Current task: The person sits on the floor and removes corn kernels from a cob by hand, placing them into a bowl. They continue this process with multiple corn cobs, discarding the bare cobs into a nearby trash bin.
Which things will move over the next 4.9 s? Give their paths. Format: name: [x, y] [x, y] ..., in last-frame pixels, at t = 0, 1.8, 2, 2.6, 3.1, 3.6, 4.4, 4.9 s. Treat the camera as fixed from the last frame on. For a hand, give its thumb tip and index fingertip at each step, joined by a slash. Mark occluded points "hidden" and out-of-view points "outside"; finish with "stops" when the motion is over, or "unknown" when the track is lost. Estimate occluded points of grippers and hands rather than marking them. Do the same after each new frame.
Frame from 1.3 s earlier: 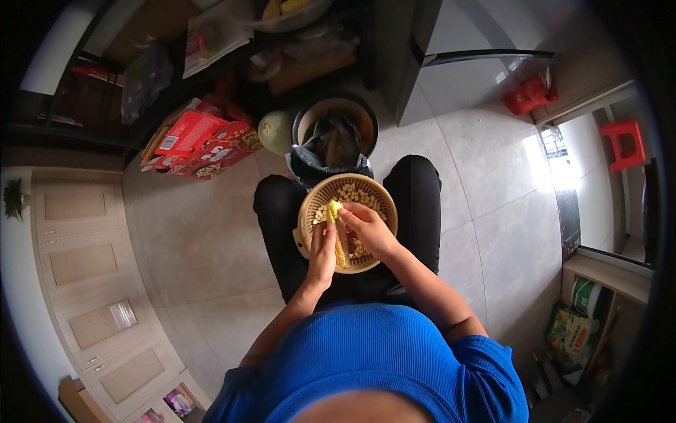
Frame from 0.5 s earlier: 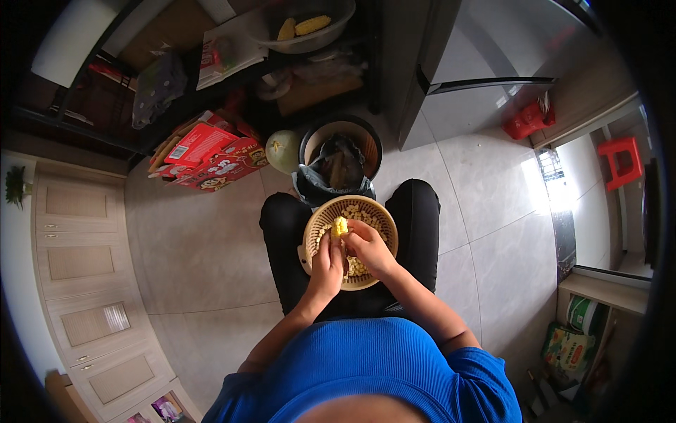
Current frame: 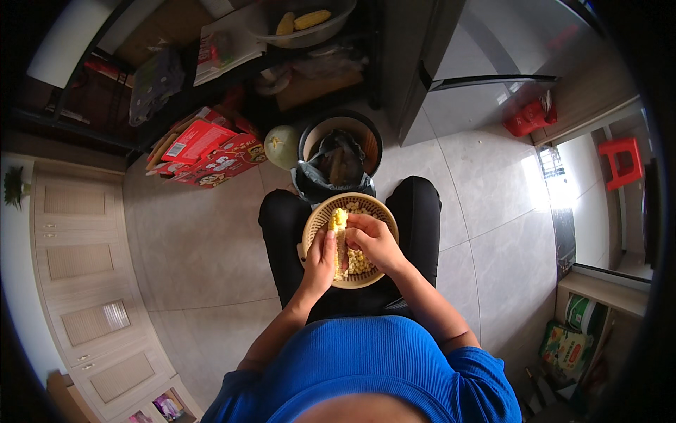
left hand: [331, 231]/[338, 227] [343, 243]/[341, 229] [344, 245]/[340, 230] [345, 245]/[340, 227] [343, 252]/[340, 237] [343, 254]/[341, 240] [341, 249]/[338, 232] [337, 247]/[337, 233]
right hand: [349, 228]/[342, 217] [352, 231]/[349, 225] [352, 233]/[348, 227] [355, 229]/[350, 219] [352, 236]/[345, 227] [354, 241]/[348, 231] [352, 232]/[345, 225] [353, 233]/[346, 225]

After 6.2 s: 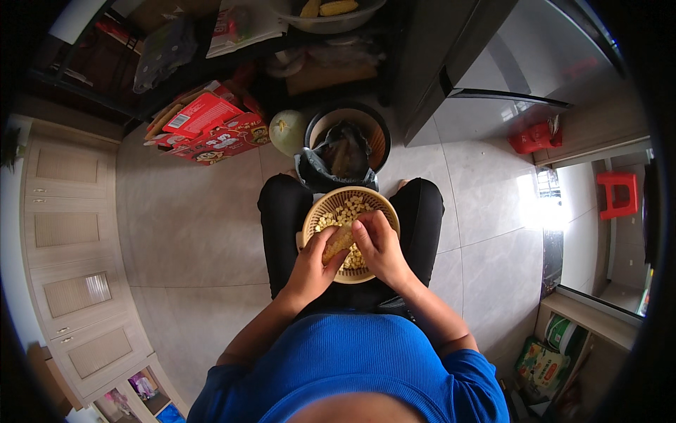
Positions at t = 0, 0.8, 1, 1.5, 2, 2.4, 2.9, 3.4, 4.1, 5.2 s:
partly shelled corn cob: [337, 241] [338, 236] [340, 234] [339, 231] [339, 229] [339, 231] [340, 235] [335, 234] [330, 232] [330, 224]
left hand: [343, 251]/[334, 228] [343, 244]/[334, 223] [343, 244]/[334, 223] [343, 238]/[336, 221] [342, 234]/[340, 224] [343, 232]/[340, 224] [328, 227]/[333, 221] [324, 231]/[331, 228] [326, 231]/[330, 228] [324, 217]/[331, 217]
right hand: [354, 227]/[358, 224] [351, 220]/[353, 228] [354, 218]/[356, 228] [364, 213]/[358, 222] [346, 221]/[349, 223] [343, 219]/[345, 227] [347, 222]/[345, 220] [344, 230]/[341, 227] [341, 231]/[339, 228] [337, 234]/[337, 229]

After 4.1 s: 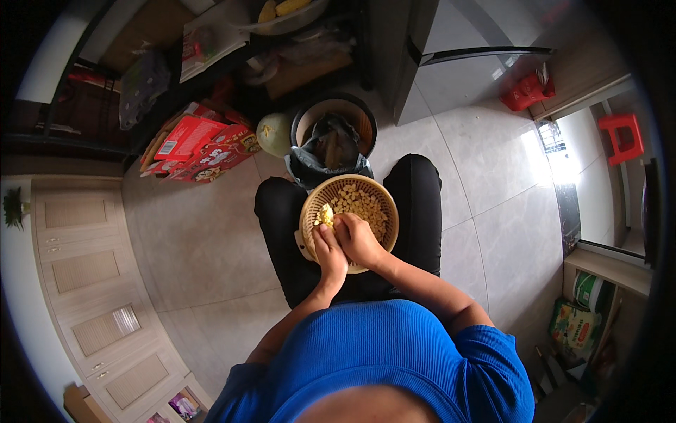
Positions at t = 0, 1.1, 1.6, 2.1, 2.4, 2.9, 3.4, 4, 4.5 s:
partly shelled corn cob: [328, 225] [325, 218] [327, 218] [324, 210] [328, 213] [328, 210] [325, 209] [322, 208] [308, 212]
left hand: [324, 225]/[329, 221] [317, 212]/[326, 210] [313, 209]/[322, 200] [310, 198]/[326, 196] [307, 197]/[323, 193] [305, 191]/[324, 189] [304, 189]/[320, 188] [304, 185]/[322, 188] [292, 189]/[311, 198]
right hand: [338, 222]/[336, 220] [333, 226]/[333, 221] [343, 217]/[339, 216] [333, 224]/[338, 224] [344, 216]/[341, 218] [340, 218]/[340, 218] [342, 222]/[337, 220] [337, 233]/[340, 225] [357, 215]/[356, 211]

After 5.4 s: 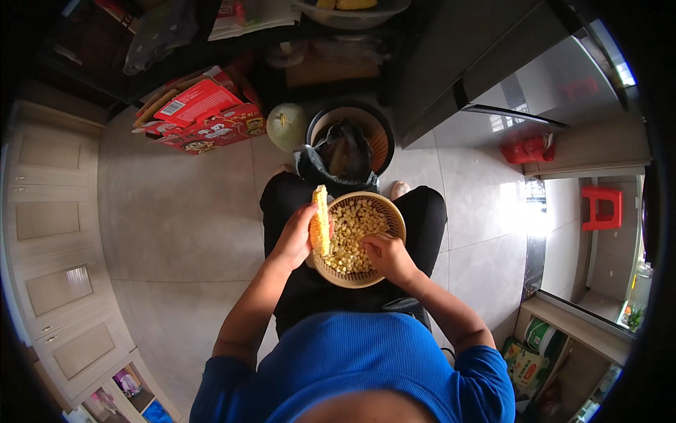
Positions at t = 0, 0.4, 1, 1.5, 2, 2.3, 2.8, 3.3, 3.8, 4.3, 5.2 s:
partly shelled corn cob: [321, 221] [348, 212] [357, 220] [367, 238] [366, 222] [360, 229] [356, 229] [353, 233] [343, 232] stops
left hand: [312, 203]/[325, 211] [342, 196]/[348, 200] [356, 221]/[356, 204] [326, 210]/[352, 224] [361, 228]/[363, 219] [357, 236]/[355, 230] [355, 242]/[355, 234] [350, 237]/[347, 229] [343, 238]/[344, 239] [342, 238]/[343, 236] [337, 229]/[340, 217]
right hand: [367, 247]/[361, 237] [366, 229]/[365, 226] [371, 224]/[367, 211] [394, 228]/[386, 218] [375, 222]/[371, 215] [373, 228]/[365, 228] [376, 222]/[367, 230] [367, 228]/[360, 223] [353, 235]/[350, 229] [351, 232]/[347, 230] [357, 233]/[354, 235]

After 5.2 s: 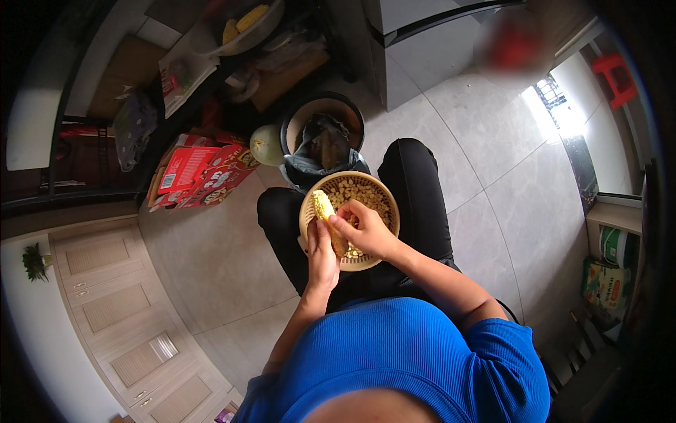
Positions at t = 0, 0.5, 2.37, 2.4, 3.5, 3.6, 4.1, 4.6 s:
partly shelled corn cob: [330, 222] [329, 220] [333, 215] [332, 216] [331, 225] [327, 229] [319, 213] [323, 213]
left hand: [317, 222]/[323, 209] [315, 218]/[325, 205] [336, 227]/[333, 218] [335, 226]/[333, 218] [337, 236]/[326, 219] [333, 240]/[322, 218] [289, 192]/[304, 190] [292, 184]/[307, 194]
right hand: [338, 217]/[340, 219] [340, 210]/[340, 215] [340, 201]/[340, 210] [339, 201]/[340, 210] [355, 221]/[346, 210] [356, 216]/[345, 197] [339, 226]/[338, 218] [338, 220]/[336, 217]

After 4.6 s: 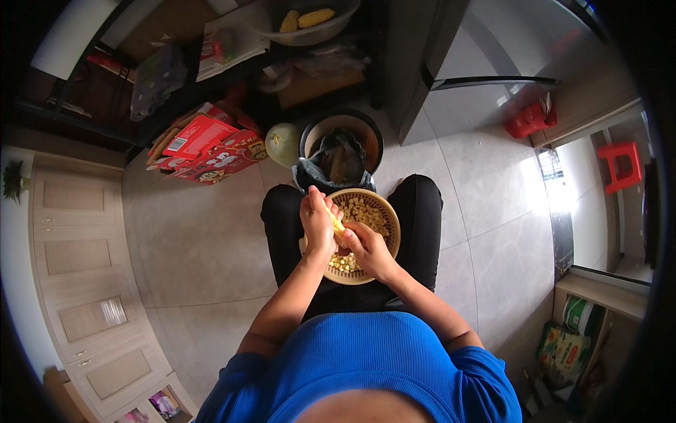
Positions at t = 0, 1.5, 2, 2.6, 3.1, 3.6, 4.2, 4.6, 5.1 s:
partly shelled corn cob: [333, 221] [345, 231] [337, 233] [337, 229] [333, 234] [337, 232] [346, 229] [350, 238] [345, 239]
left hand: [312, 186]/[322, 199] [330, 188]/[336, 202] [328, 202]/[334, 217] [327, 208]/[332, 213] [327, 211]/[330, 215] [327, 209]/[334, 212] [327, 225]/[326, 226] [341, 243]/[344, 243] [335, 242]/[346, 237]
right hand: [347, 231]/[343, 228] [349, 224]/[347, 227] [338, 232]/[339, 242] [337, 232]/[337, 236] [336, 239]/[337, 242] [360, 232]/[356, 234] [369, 221]/[364, 223] [352, 226]/[356, 237] [353, 228]/[353, 228]

